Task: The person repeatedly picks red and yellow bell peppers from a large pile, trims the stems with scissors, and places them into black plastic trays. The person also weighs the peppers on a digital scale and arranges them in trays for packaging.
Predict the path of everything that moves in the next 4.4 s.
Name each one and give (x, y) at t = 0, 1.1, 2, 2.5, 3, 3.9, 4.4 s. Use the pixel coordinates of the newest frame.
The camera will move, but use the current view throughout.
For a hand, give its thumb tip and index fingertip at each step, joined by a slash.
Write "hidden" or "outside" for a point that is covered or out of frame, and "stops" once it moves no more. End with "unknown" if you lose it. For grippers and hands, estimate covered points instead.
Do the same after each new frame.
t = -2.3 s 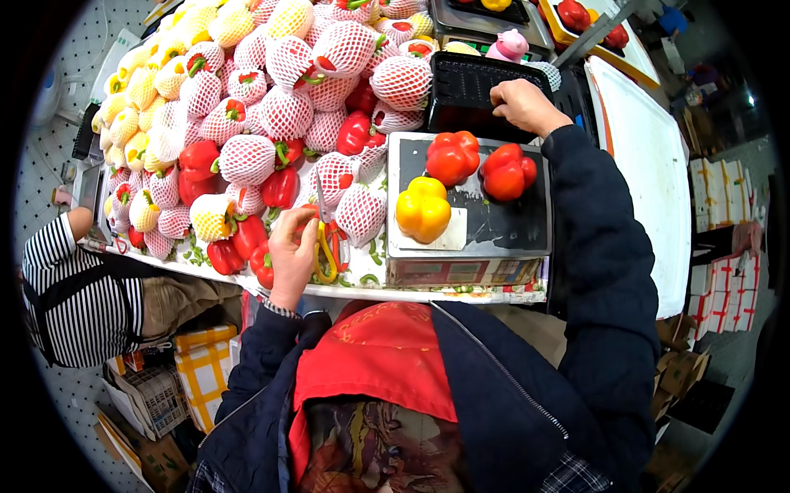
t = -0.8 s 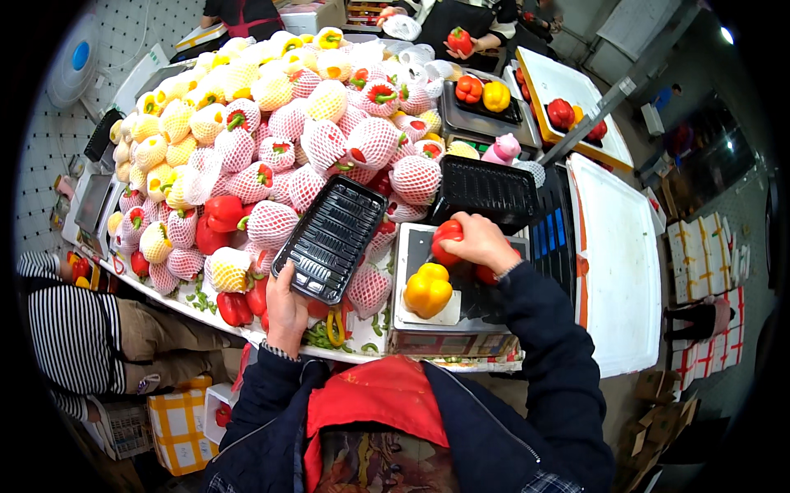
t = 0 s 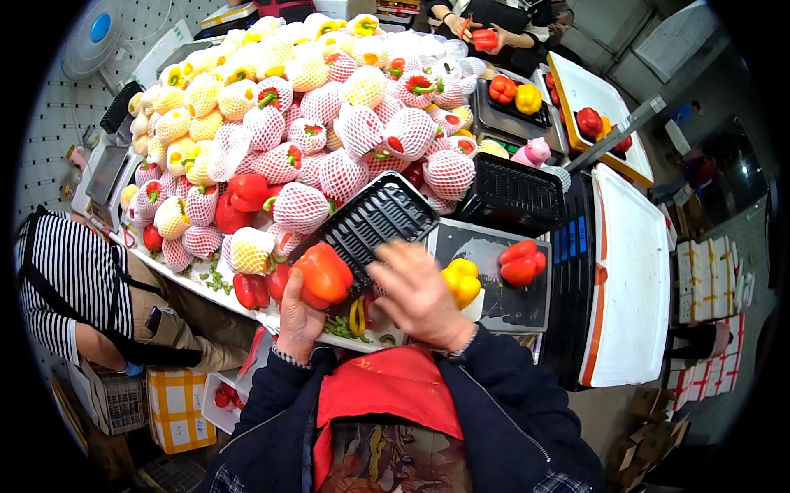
black plastic tray: (367, 232) (443, 270) (442, 268) (428, 279) stops
orange-red bell pepper: (322, 274) (379, 290) (373, 287) (382, 282) (392, 287) (397, 279) (404, 276)
yellow bell pepper: (460, 282) (431, 281) (419, 276) (427, 267) (432, 267) (436, 267) (439, 268)
red bell pepper: (522, 263) (522, 263) (525, 279) (470, 256) (472, 250) (474, 264) hidden
left hand: (294, 270)/(312, 254) (360, 278)/(378, 264) (349, 272)/(371, 264) (367, 265)/(380, 260) (376, 272)/(383, 266) (378, 258)/(387, 258) (389, 256)/(394, 255)
right hand: (384, 302)/(374, 267) (427, 303)/(457, 260) (522, 279)/(541, 257) (478, 287)/(493, 269) (465, 259)/(494, 223) (466, 261)/(482, 227) (446, 240)/(451, 242)

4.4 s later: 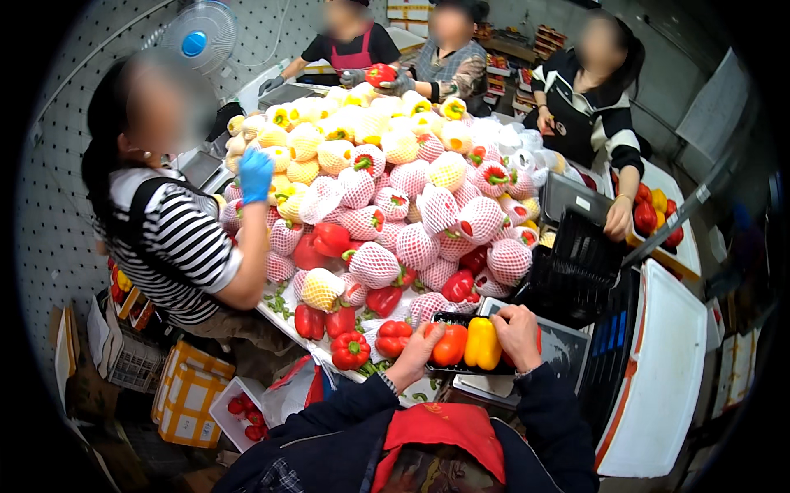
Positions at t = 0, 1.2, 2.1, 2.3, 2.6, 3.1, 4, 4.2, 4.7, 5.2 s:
black plastic tray: (473, 346) (477, 347) (604, 346) (648, 344) (669, 325) (659, 311) stops
orange-red bell pepper: (449, 344) (438, 341) (561, 341) (622, 332) (655, 309) (647, 293) (658, 294) stops
yellow bell pepper: (483, 343) (479, 341) (604, 351) (654, 342) (676, 320) (667, 302) stops
red bell pepper: hidden (518, 348) (639, 366) (681, 357) (695, 334) (687, 312) stops
red bell pepper: (394, 338) (394, 338) (394, 338) (394, 338) (394, 338) (394, 338) (394, 338) (394, 338) (395, 334) (355, 325)
left hand: (440, 324)/(445, 325) (435, 330)/(438, 324) (557, 345)/(545, 311) (633, 326)/(620, 318) (672, 298)/(655, 302) (656, 297)/(645, 278) (426, 382)/(428, 375) (396, 371)/(393, 365) (398, 347)/(400, 314) (334, 313)/(353, 305)
right hand: (493, 318)/(497, 321) (523, 347)/(528, 335) (631, 377)/(649, 358) (679, 361)/(684, 353) (698, 331)/(695, 331) (689, 313)/(685, 312) (492, 331)/(490, 328) (421, 353)/(421, 338) (406, 370)/(424, 333) (408, 372)/(420, 342)

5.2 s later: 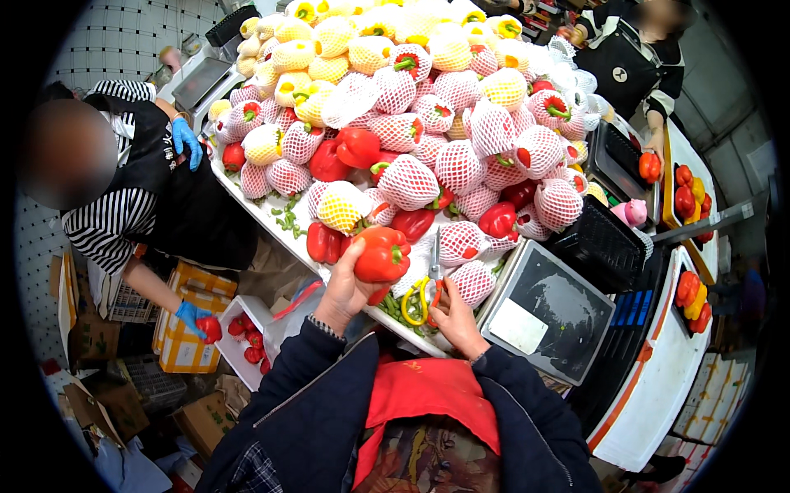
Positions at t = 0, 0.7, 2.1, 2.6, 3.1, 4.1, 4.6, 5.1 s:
red bell pepper: (381, 254) (450, 293) (553, 287) stops
red bell pepper: (377, 293) (377, 293) (371, 277) (370, 286) (372, 290) (447, 304) (476, 313) (493, 316)
yellow and red handled scissors: (431, 283) hidden (432, 287) (441, 293) (425, 320) (425, 310) stops
left hand: (358, 237)/(379, 227) (429, 270)/(449, 263) (383, 296)/(352, 264) (373, 300)/(362, 264) (373, 307)/(375, 264) (423, 293)/(441, 289) (470, 346)/(471, 277) (484, 350)/(488, 269)
right hand: (429, 308)/(445, 275) (485, 260)/(456, 255) (470, 316)/(483, 289) (427, 311)/(447, 281) (422, 340)/(428, 304) (467, 293)/(455, 283) (508, 304)/(500, 288) (502, 340)/(530, 302)

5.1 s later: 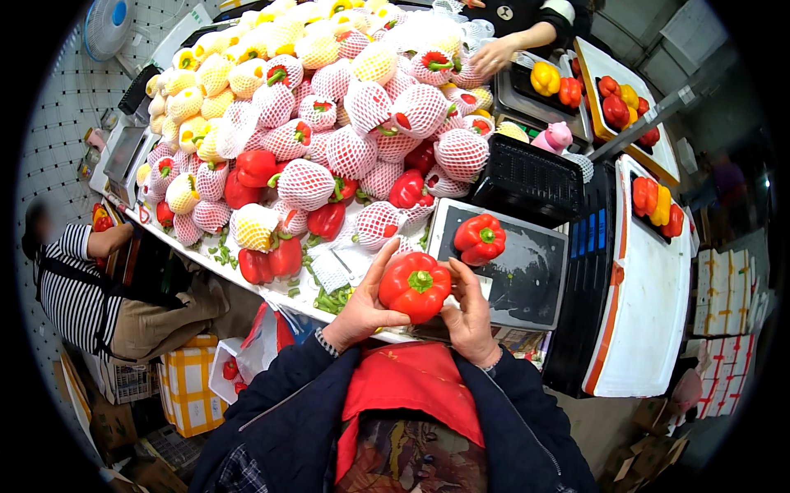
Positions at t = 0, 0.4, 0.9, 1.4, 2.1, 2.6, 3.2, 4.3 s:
red bell pepper: (415, 286) (483, 279) (526, 250) stops
yellow bell pepper: hidden hidden (210, 144) (210, 144) (206, 140) (331, 226) (328, 251) (285, 329)
white foam net sleeve: hidden hidden (212, 145) (212, 145) (209, 140) (336, 247) (367, 230) (418, 191)
left hand: (412, 323)/(398, 242) (425, 307)/(425, 251) (359, 233)/(359, 220) (231, 123)/(230, 116) (215, 148)/(193, 139) (347, 262)/(300, 204) (293, 252)/(326, 235) (263, 326)/(267, 315)
right hand: (431, 308)/(451, 261) (477, 305)/(509, 257) (527, 268)/(552, 239) (461, 248)/(455, 240) (414, 242)/(407, 241) (354, 204)/(342, 197) (379, 214)/(367, 216) (311, 350)/(265, 300)

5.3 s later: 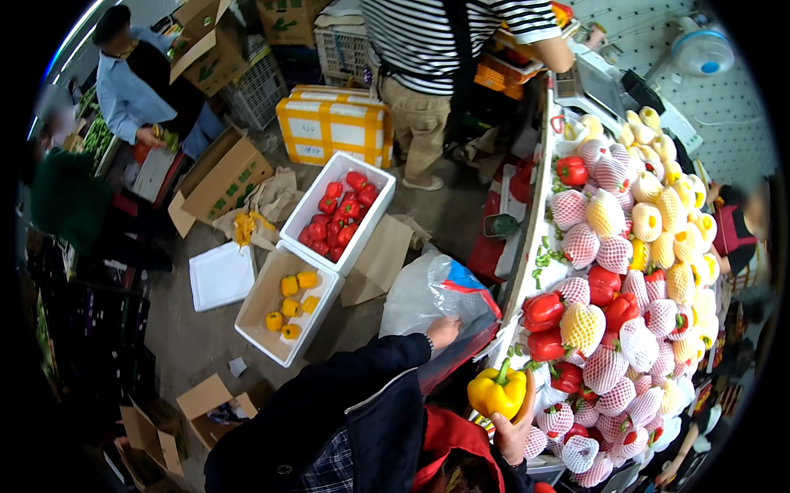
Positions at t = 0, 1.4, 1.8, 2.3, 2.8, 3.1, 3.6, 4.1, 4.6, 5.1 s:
yellow bell pepper: (497, 392) (533, 451) (551, 459) (552, 460) (548, 456) (547, 455) (546, 452) (547, 453) (544, 452) (546, 459)
clear plastic bag with red and blue trim: (438, 308) (429, 287) (441, 283) stops
left hand: (459, 322)/(458, 323) (467, 298)/(467, 299) (464, 293)/(471, 297) (458, 291)/(466, 297) stops
right hand: (495, 414)/(528, 372) (530, 472)/(554, 436) (548, 479)/(569, 445) (549, 480)/(568, 448) (544, 476)/(566, 445) (543, 475)/(566, 443) (546, 473)/(564, 441) (548, 473)/(564, 441) (541, 473)/(561, 442) (544, 480)/(561, 449)

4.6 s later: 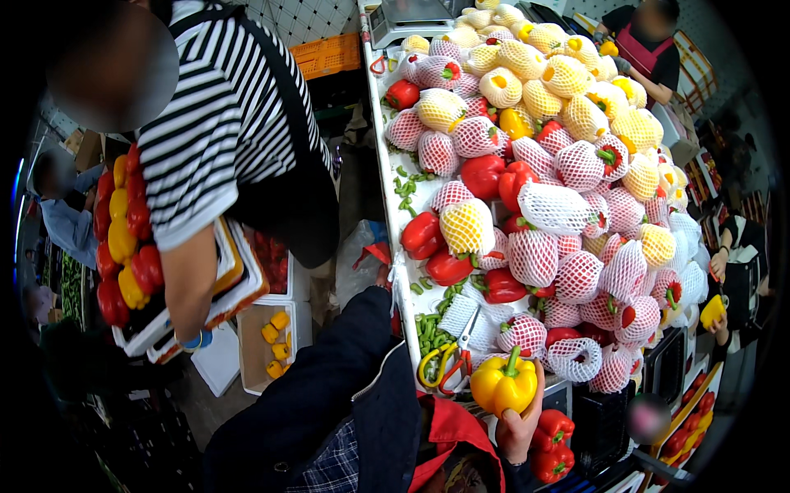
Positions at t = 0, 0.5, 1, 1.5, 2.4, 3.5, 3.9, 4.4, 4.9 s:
yellow and red handled scissors: (452, 355) (452, 355) (452, 355) (452, 355) hidden (443, 349) (436, 345) (444, 372) (437, 382)
yellow bell pepper: (504, 383) (509, 390) (518, 401) (521, 408) (486, 326) (471, 296) (435, 274) (449, 291) (456, 301)
clear plastic bag with red and blue trim: (363, 256) (365, 258) (357, 255) (355, 261) (365, 280) hidden hidden hidden hidden
flattened white foam net: (459, 314) (459, 314) (459, 314) (459, 314) (459, 314) (459, 314) (459, 314) (492, 314) (504, 294)
left hand: (387, 259)/(400, 262) (384, 258)/(398, 262) (381, 257)/(394, 261) (366, 267)/(375, 273) (307, 314)/(309, 323) (463, 269)/(491, 273) (429, 230)/(460, 271) (442, 278)/(466, 271) (457, 293)/(470, 280)
right hand: (508, 410)/(535, 361) (514, 418)/(540, 369) (520, 428)/(549, 382) (522, 434)/(550, 390) (488, 348)/(521, 304) (457, 342)/(503, 323) (436, 366)/(466, 349) (434, 371)/(466, 362) (426, 386)/(454, 374)

